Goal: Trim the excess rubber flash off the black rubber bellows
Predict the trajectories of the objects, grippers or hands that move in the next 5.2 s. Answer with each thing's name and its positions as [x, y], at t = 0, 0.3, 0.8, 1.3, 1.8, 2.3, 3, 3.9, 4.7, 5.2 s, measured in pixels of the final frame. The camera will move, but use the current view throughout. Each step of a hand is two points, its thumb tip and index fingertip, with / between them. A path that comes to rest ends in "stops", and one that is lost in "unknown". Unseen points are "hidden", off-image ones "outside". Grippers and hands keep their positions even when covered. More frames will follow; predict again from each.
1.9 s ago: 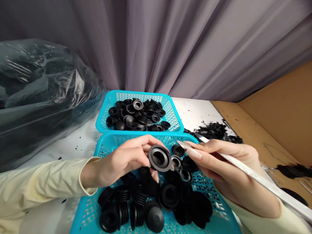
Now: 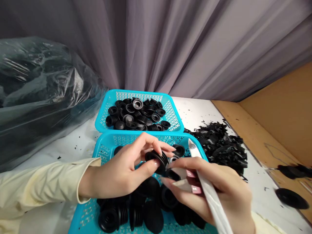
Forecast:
black rubber bellows: [158, 162] [163, 160] [169, 156] [165, 162] [164, 153] [164, 165] [159, 168] [154, 170] [152, 180] [153, 183]
pink thread snips: [189, 182] [187, 164] [197, 159] [198, 169] [164, 212] [168, 207] stops
long white-wrapped trimming knife: [210, 192] [208, 189] [225, 188] [224, 190] [215, 206] [222, 191] [230, 191] [230, 194] [242, 179] [240, 178]
left hand: [161, 161]/[161, 159] [160, 167]/[168, 153] [166, 168]/[169, 148] [166, 167]/[177, 157] [164, 160]/[166, 145] [166, 174]/[167, 161] [155, 164]/[162, 169] [157, 167]/[167, 171] [157, 174]/[164, 184] [157, 180]/[157, 188]
right hand: [165, 181]/[171, 171] [174, 162]/[173, 157] [175, 154]/[172, 148] [175, 164]/[173, 161] [187, 210]/[170, 190] [174, 165]/[194, 178] [171, 164]/[195, 174] [190, 174]/[179, 150] [179, 171]/[187, 191] [178, 174]/[189, 195]

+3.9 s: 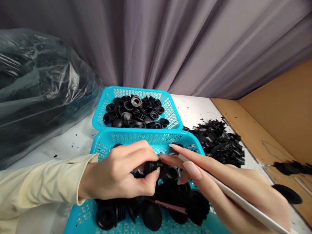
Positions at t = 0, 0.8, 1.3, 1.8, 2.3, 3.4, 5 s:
black rubber bellows: [152, 168] [149, 178] [150, 181] [156, 187] [150, 177] [155, 168] [156, 167]
long white-wrapped trimming knife: [229, 193] [241, 177] [239, 176] [231, 200] [243, 187] [242, 197] [236, 198]
left hand: [154, 165]/[164, 169] [154, 172]/[161, 182] [154, 178]/[154, 186] [152, 179]/[155, 191] [154, 172]/[160, 180] [159, 168]/[160, 169] [161, 168]/[153, 173]
right hand: [188, 172]/[177, 148] [177, 169]/[184, 189] [175, 172]/[186, 193] [172, 162]/[165, 171] [179, 172]/[190, 198] [189, 175]/[176, 177] [184, 168]/[173, 161]

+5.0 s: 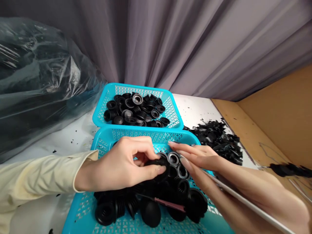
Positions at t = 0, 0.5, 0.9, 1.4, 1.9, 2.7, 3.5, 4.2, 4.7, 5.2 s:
black rubber bellows: [157, 165] [159, 162] [159, 164] [163, 162] [162, 161] [154, 159] [152, 160] [154, 159] stops
long white-wrapped trimming knife: [239, 197] [242, 202] [247, 196] [255, 188] [259, 187] [255, 189] [250, 192] [254, 192] [253, 204] [258, 195]
left hand: [162, 166]/[154, 171] [169, 169]/[161, 162] [165, 167]/[162, 164] [166, 171]/[166, 155] [173, 183]/[164, 155] [165, 164]/[146, 164] [162, 163]/[147, 162] [163, 163]/[149, 159] [162, 161]/[149, 159] [161, 161]/[154, 160]
right hand: [186, 166]/[175, 160] [187, 175]/[171, 172] unknown

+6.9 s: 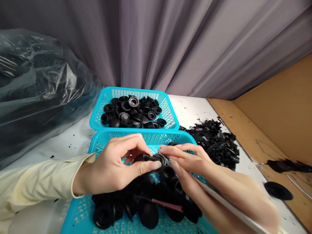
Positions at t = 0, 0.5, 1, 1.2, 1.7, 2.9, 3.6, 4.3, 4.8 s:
black rubber bellows: [154, 161] [150, 162] [150, 162] [150, 161] [144, 163] [144, 135] hidden hidden hidden
black rubber bellows: hidden hidden hidden hidden hidden hidden [87, 190] [130, 218] [178, 216]
long white-wrapped trimming knife: [222, 201] [235, 192] [217, 205] [207, 204] [217, 202] [229, 204] [214, 192] hidden outside
left hand: [158, 162]/[150, 164] [159, 165]/[151, 165] [157, 164]/[150, 165] [159, 163]/[149, 163] [156, 161]/[141, 164] [152, 137]/[147, 128] [96, 129]/[102, 132] [134, 195]/[138, 172] [168, 227]/[176, 173]
right hand: [177, 169]/[168, 172] [175, 169]/[165, 171] [172, 173]/[160, 171] [176, 171]/[162, 168] [169, 172]/[159, 174] [174, 156]/[168, 153] [170, 145]/[172, 137] [218, 199]/[206, 174] [175, 214]/[173, 212]

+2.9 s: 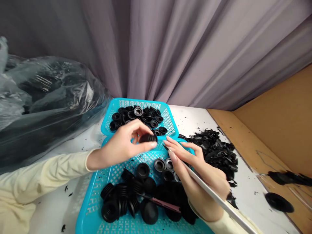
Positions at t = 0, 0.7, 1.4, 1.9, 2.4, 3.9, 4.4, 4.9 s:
black rubber bellows: hidden [110, 174] [139, 192] [172, 196] [165, 181] [156, 168] [157, 169] [154, 167]
long white-wrapped trimming knife: [210, 190] [205, 188] outside outside [199, 223] [223, 168] [227, 179] [224, 180]
left hand: [155, 141]/[151, 134] [117, 132]/[120, 135] [141, 183]/[144, 167] [166, 210]/[173, 170] [170, 199]/[168, 174] [158, 174]/[157, 169] [163, 183]/[158, 170] [156, 170]/[153, 168]
right hand: [172, 156]/[167, 153] [170, 148]/[172, 142] [201, 186]/[194, 169] [171, 200]/[170, 199] [169, 199]/[166, 195] [165, 158]/[183, 165] [165, 161]/[182, 168] [163, 163]/[182, 169]

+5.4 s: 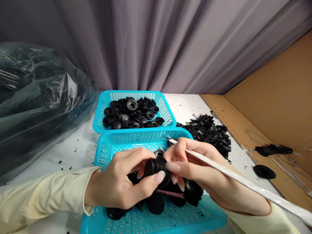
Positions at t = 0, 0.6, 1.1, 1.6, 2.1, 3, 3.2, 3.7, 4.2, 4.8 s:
black rubber bellows: [157, 170] [160, 162] [164, 158] [162, 158] [163, 161] [166, 169] [164, 169] [158, 167] [152, 166] [153, 166]
long white-wrapped trimming knife: [236, 177] [234, 179] [230, 180] [225, 181] [230, 181] [234, 182] [234, 183] [225, 176] [215, 151] [210, 151]
left hand: [160, 174]/[158, 173] [167, 175]/[161, 152] [161, 173]/[161, 150] [161, 168]/[161, 150] [163, 172]/[165, 156] [161, 176]/[166, 163] [158, 173]/[165, 163] [152, 163]/[156, 163] [150, 160]/[151, 162] [150, 160]/[152, 164]
right hand: [169, 167]/[189, 168] [172, 166]/[195, 176] [177, 159]/[201, 172] [170, 167]/[194, 176] [172, 162]/[196, 172] [173, 171]/[197, 173] [172, 168]/[198, 173] [167, 163]/[187, 167] [185, 142]/[168, 147] [172, 154]/[188, 166]

